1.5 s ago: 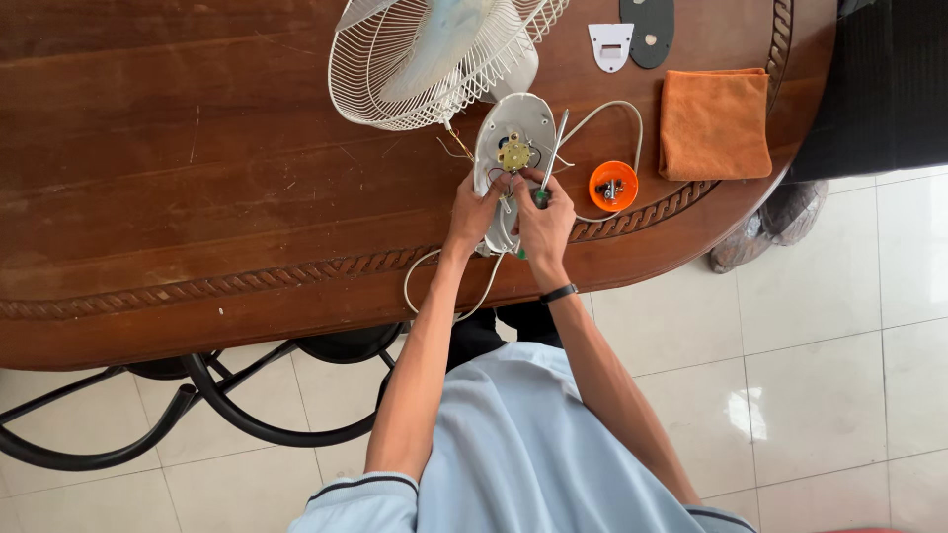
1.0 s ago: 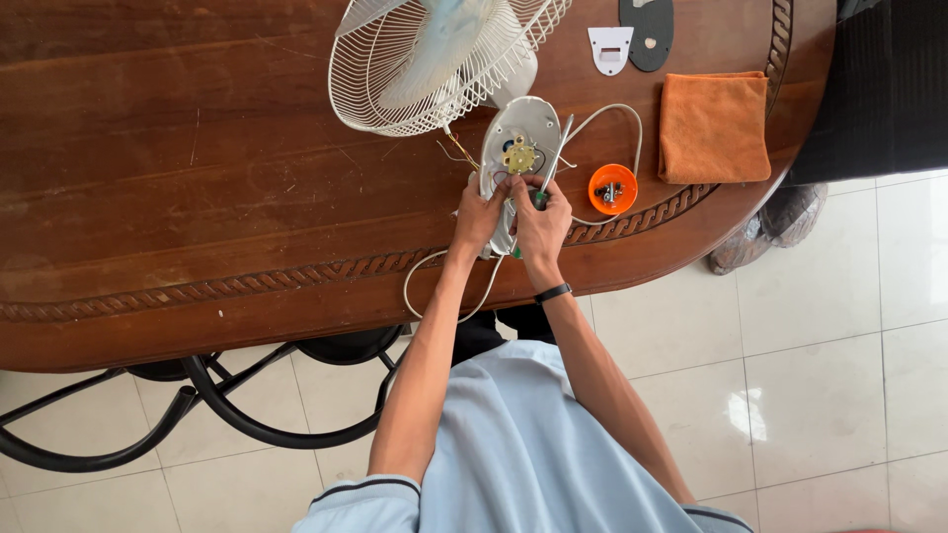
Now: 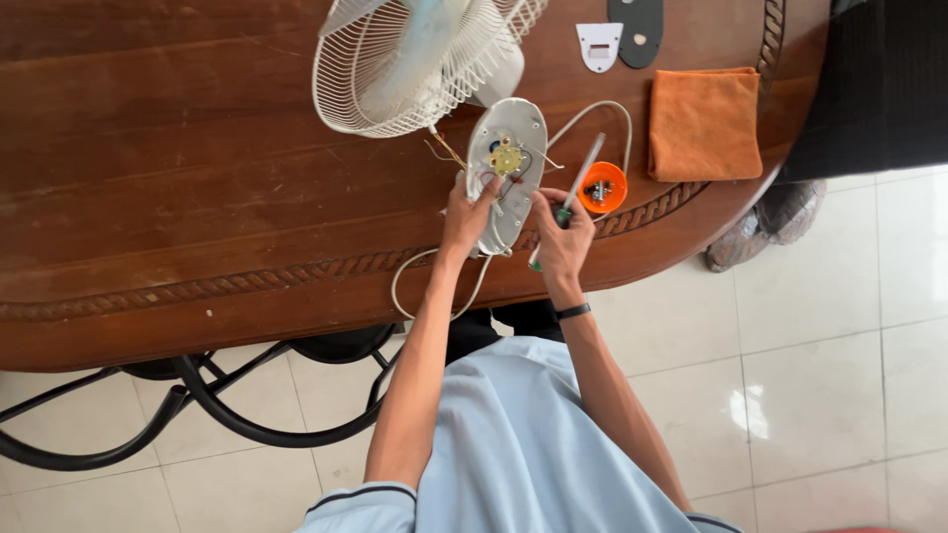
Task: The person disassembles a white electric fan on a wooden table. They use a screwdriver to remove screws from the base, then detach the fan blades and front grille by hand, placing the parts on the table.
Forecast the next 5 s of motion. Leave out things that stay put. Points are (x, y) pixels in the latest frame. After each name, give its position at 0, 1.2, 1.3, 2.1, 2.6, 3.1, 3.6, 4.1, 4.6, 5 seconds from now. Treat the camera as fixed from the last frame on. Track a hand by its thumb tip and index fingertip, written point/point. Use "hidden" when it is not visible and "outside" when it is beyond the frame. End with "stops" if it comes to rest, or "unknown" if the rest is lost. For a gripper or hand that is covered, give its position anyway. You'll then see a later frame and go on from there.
white fan base housing: (504, 172) (486, 181) (482, 182) (496, 200) (488, 206) (490, 205) (494, 206) (504, 208) stops
green-handled screwdriver: (569, 203) (633, 205) (635, 209) (530, 246) (520, 254) (513, 252) (521, 252) (528, 257) (526, 261) (534, 248)
yellow rotary speed switch: (507, 157) (489, 167) (484, 169) (494, 185) (487, 193) (487, 194) (493, 197) (504, 199) stops
left hand: (499, 180)/(493, 171) (480, 176)/(465, 158) (476, 168)/(463, 157) (486, 175)/(475, 162) (478, 176)/(479, 162) (481, 176)/(483, 167) (487, 180)/(487, 171) (502, 184)/(496, 184) stops
right hand: (538, 197)/(540, 196) (615, 197)/(615, 198) (621, 202)/(626, 202) (539, 264)/(533, 243) (528, 273)/(524, 237) (519, 273)/(514, 236) (542, 264)/(516, 246) (545, 263)/(514, 260) (542, 263)/(508, 266) (548, 240)/(525, 252)

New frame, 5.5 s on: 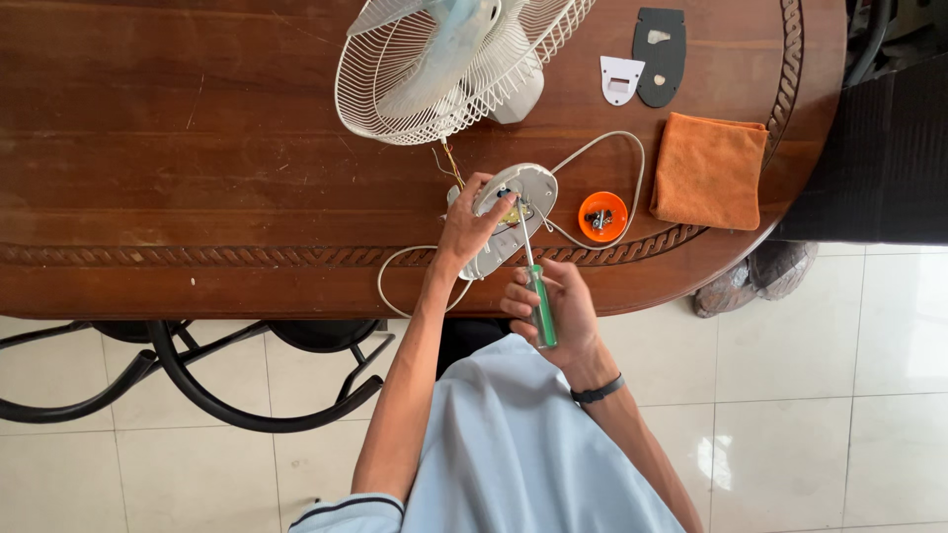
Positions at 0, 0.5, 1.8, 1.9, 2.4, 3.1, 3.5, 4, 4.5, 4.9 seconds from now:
right hand: (547, 263)/(533, 284) (544, 261)/(524, 274) (538, 270)/(531, 278) (528, 272)/(529, 280) (540, 268)/(528, 284) (539, 272)/(532, 277) (547, 266)/(525, 281) (537, 267)/(534, 282) (559, 280)/(530, 290) (565, 284)/(540, 282)

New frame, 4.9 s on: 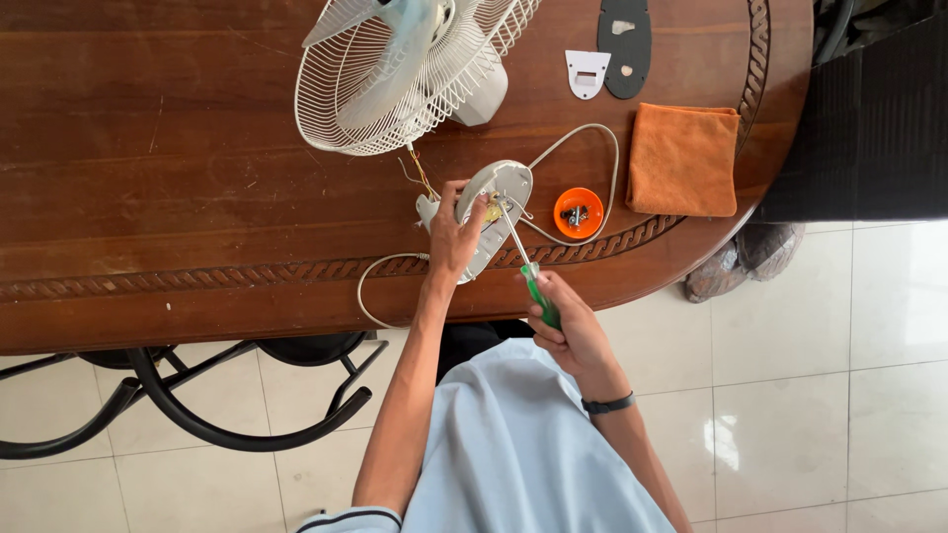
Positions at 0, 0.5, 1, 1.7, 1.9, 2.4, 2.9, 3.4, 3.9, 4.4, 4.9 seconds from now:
white fan base housing: (492, 218) (487, 218) (481, 215) (487, 215) (485, 215) (481, 214) (475, 212) stops
green-handled screwdriver: (527, 265) (535, 264) (536, 255) (539, 264) (537, 265) (522, 268) (521, 269) (515, 266) stops
yellow rotary speed switch: (493, 212) (490, 213) (483, 205) (488, 212) (486, 212) (482, 213) (476, 210) (472, 208) stops
left hand: (484, 198)/(478, 192) (485, 199)/(475, 194) (496, 214)/(473, 173) (498, 224)/(480, 184) (497, 223)/(480, 184) (492, 222)/(474, 184) (487, 220)/(468, 182) (484, 219)/(465, 181) stops
right hand: (547, 279)/(523, 278) (558, 279)/(539, 268) (551, 277)/(549, 257) (561, 274)/(551, 284) (540, 286)/(552, 277) (548, 274)/(521, 302) (543, 275)/(520, 294) (519, 280)/(521, 285) (514, 287)/(531, 282) (499, 288)/(522, 287) (505, 288)/(516, 290)

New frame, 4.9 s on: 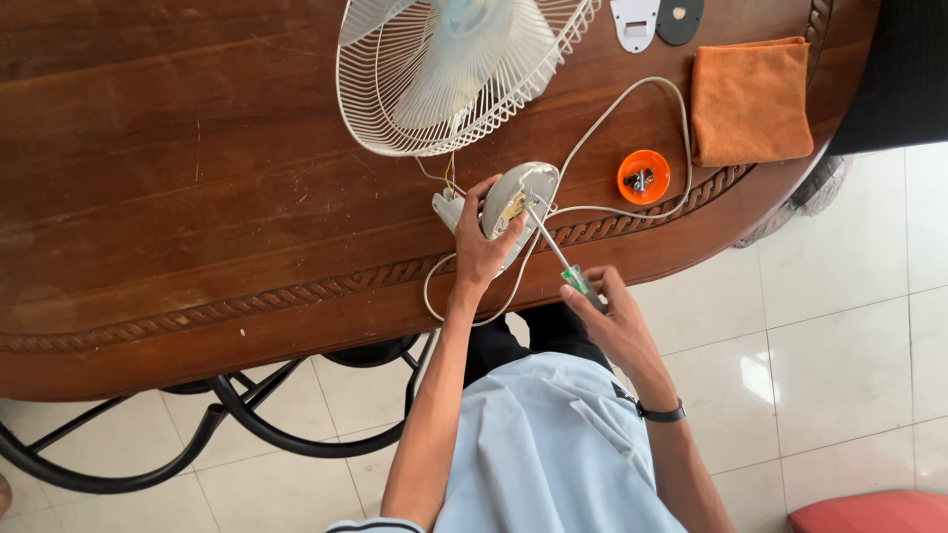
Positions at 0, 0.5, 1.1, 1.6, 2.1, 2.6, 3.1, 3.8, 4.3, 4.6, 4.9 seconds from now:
green-handled screwdriver: (569, 269) (566, 274) (568, 275) (567, 273) (572, 269) (564, 274) (566, 274) (561, 277) (590, 268) (563, 220) (553, 210)
right hand: (568, 291)/(578, 289) (552, 297)/(578, 286) (565, 287)/(574, 289) (569, 287)/(576, 287) (586, 280)/(580, 284) (581, 288)/(567, 288) (580, 283)/(568, 290) (577, 288)/(558, 289) (565, 283)/(576, 287) (534, 225)/(542, 215) (527, 211)/(534, 212)

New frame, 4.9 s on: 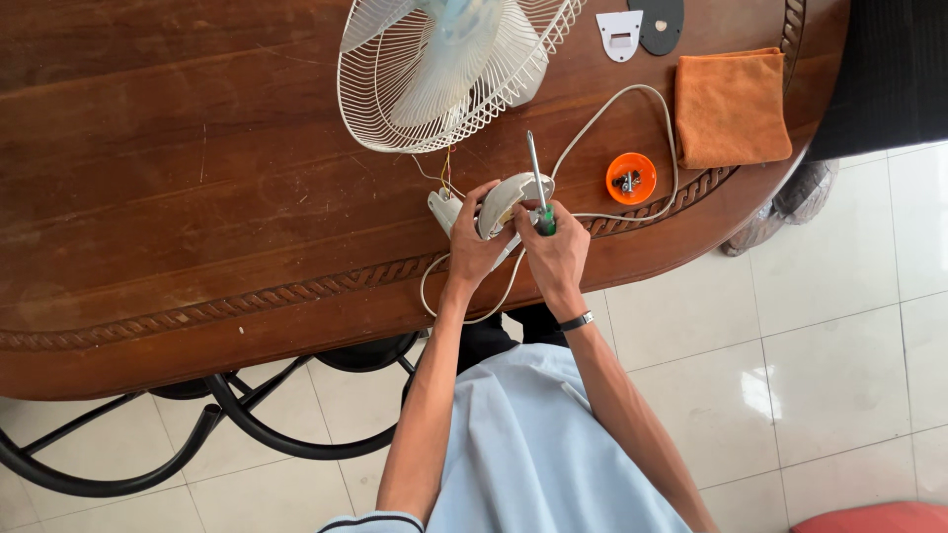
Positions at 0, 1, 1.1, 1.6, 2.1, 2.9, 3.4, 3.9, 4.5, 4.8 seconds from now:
white fan base housing: (504, 213) (506, 210) (506, 208) (508, 212) (515, 220) (536, 219) (527, 208) (526, 203) (534, 199) (537, 199)
green-handled screwdriver: (542, 206) (548, 204) (553, 207) (583, 214) (634, 216) (641, 215) (585, 203) (576, 185) (589, 178) (595, 176)
yellow rotary speed switch: (507, 215) (511, 205) (511, 203) (515, 208) (521, 218) (542, 209) (538, 190) (536, 186) (544, 184) (545, 182)
left hand: (520, 221)/(498, 182) (522, 219)/(495, 180) (523, 214)/(495, 176) (521, 219)/(498, 179) (529, 227)/(507, 189) (553, 219)/(530, 182) (543, 195)/(523, 164) (531, 171)/(522, 164) (539, 167)/(533, 158) (531, 172)/(531, 156)
right hand: (517, 207)/(525, 209) (529, 215)/(537, 215) (529, 213)/(535, 215) (556, 215)/(550, 222) (611, 213)/(607, 226) (613, 213)/(611, 219) (556, 200)/(556, 188) (548, 190)/(555, 186) (562, 186)/(563, 183) (566, 180)/(562, 180)

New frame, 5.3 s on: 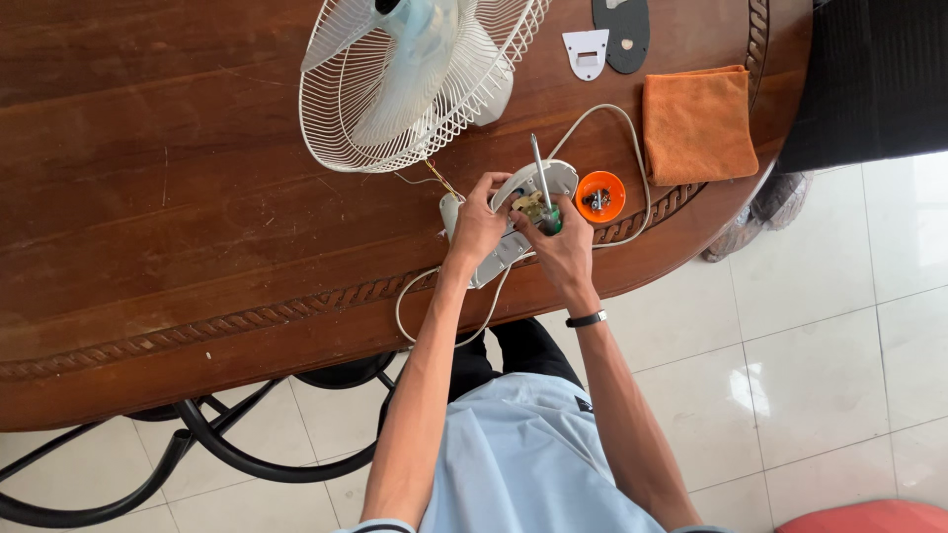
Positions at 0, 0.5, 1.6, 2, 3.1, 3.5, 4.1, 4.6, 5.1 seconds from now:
white fan base housing: (514, 221) (515, 227) (494, 212) (514, 214) (512, 244) (495, 246) (501, 254) (497, 250) (517, 234)
green-handled screwdriver: (548, 207) (545, 208) (587, 256) (590, 271) (617, 276) (598, 255) (579, 227) stops
yellow rotary speed switch: (529, 207) (528, 213) (555, 252) (569, 255) (555, 270) stops
left hand: (516, 197)/(512, 179) (512, 204)/(510, 186) (483, 182)/(480, 173) (508, 195)/(501, 177) (487, 222)/(479, 206) (440, 226)/(417, 215) (446, 242)/(415, 216) (448, 240)/(412, 217) (512, 208)/(513, 191)
right hand: (513, 215)/(536, 205) (515, 224)/(537, 208) (568, 250)/(559, 259) (577, 261)/(572, 276) (599, 274)/(597, 283) (578, 255)/(576, 263) (551, 228)/(555, 243) stops

